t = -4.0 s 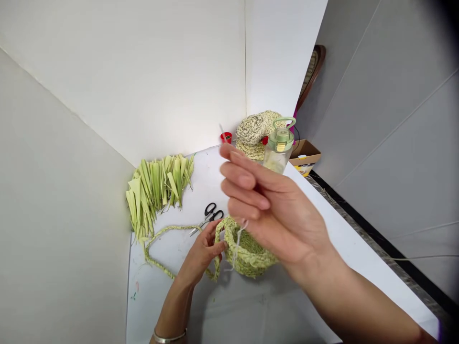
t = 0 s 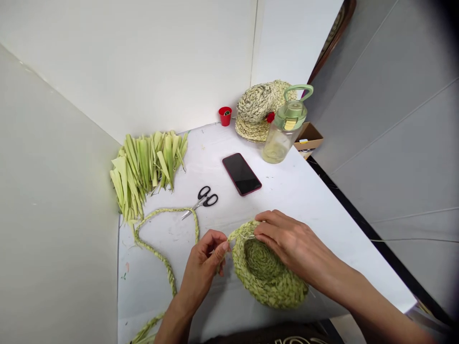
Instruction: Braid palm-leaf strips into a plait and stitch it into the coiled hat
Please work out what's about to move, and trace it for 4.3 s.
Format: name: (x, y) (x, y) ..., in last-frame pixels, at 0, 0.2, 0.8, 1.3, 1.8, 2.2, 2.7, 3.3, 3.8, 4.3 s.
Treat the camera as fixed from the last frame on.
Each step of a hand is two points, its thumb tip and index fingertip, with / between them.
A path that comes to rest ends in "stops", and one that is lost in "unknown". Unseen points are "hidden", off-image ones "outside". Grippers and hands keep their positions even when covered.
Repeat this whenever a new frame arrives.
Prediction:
small coiled green palm-leaf hat: (267, 267) (269, 264) (268, 264) (270, 266) (270, 266) (270, 266) (271, 265) (272, 264) (274, 264) (277, 256)
left hand: (229, 241)/(227, 247) (234, 240)/(230, 251) (237, 241)/(238, 250) (240, 240)/(242, 256) (238, 239)/(239, 249) (238, 238)/(238, 250) (239, 237)/(236, 252) (243, 236)/(236, 252) (242, 236)/(238, 253) (250, 244)/(244, 251)
right hand: (260, 231)/(259, 242) (268, 229)/(264, 237) (267, 252)/(266, 262) (265, 254)/(265, 263) (267, 256)/(268, 267) (267, 256)/(269, 267) (268, 257)/(271, 269) (265, 246)/(265, 264) (263, 245)/(259, 260) (260, 245)/(256, 256)

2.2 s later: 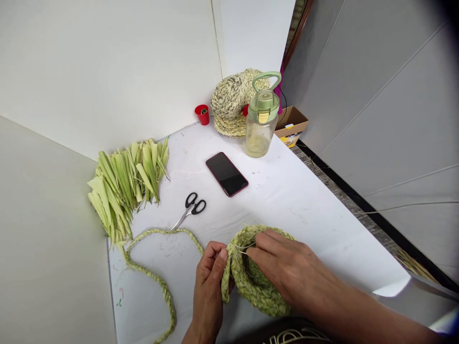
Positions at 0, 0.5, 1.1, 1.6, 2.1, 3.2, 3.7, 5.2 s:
small coiled green palm-leaf hat: (260, 273) (261, 273) (262, 271) (264, 270) (266, 262) (266, 271) (265, 259) (262, 273)
sewing needle with white thread: (241, 249) (241, 250) (239, 248) (237, 249) (235, 249) (235, 233) (411, 153) (279, 257)
left hand: (226, 248)/(228, 260) (226, 247)/(226, 262) (229, 246)/(226, 263) (228, 247)/(227, 263) (236, 254)/(233, 261) (232, 247)/(236, 245) (237, 241)/(242, 242) (235, 241)/(239, 244)
right hand: (256, 263)/(258, 276) (258, 264)/(261, 277) (253, 253)/(256, 271) (250, 253)/(249, 269) (248, 252)/(245, 265) (237, 222)/(245, 234) (376, 119)/(369, 143) (294, 274)/(288, 276)

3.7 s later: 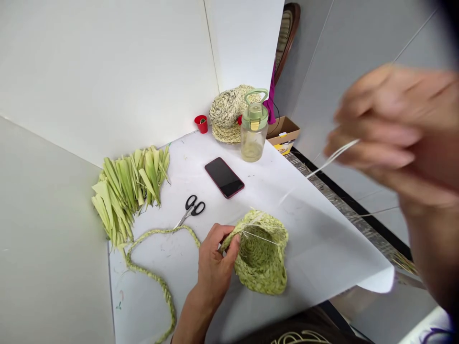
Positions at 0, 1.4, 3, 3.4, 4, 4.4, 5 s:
small coiled green palm-leaf hat: (259, 251) (256, 264) (266, 285) (265, 281) (263, 283) (259, 283) (258, 282)
sewing needle with white thread: (344, 148) (271, 249) hidden (357, 157) (255, 247) (245, 255) (242, 252)
left hand: (234, 236)/(238, 238) (232, 236)/(236, 240) (241, 248)/(237, 256) (229, 251)/(230, 248) (231, 253)/(233, 244) (230, 254)/(236, 247) (230, 253)/(232, 248)
right hand: (322, 126)/(320, 142) (285, 263)/(280, 266) unknown

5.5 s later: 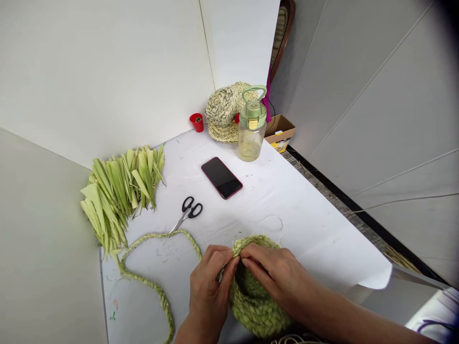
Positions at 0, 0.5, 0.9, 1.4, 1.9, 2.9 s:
small coiled green palm-leaf hat: (260, 288) (264, 288) (268, 287) (266, 280) stops
sewing needle with white thread: (239, 255) (240, 253) (237, 233) (290, 196) (383, 130) (249, 244)
left hand: (231, 260)/(238, 262) (232, 256)/(239, 256) (240, 248)/(244, 249) (236, 245)/(241, 246) (234, 246)/(238, 234) (233, 246)/(236, 241)
right hand: (247, 261)/(247, 271) (248, 247)/(247, 251) (238, 234)/(241, 239) unknown

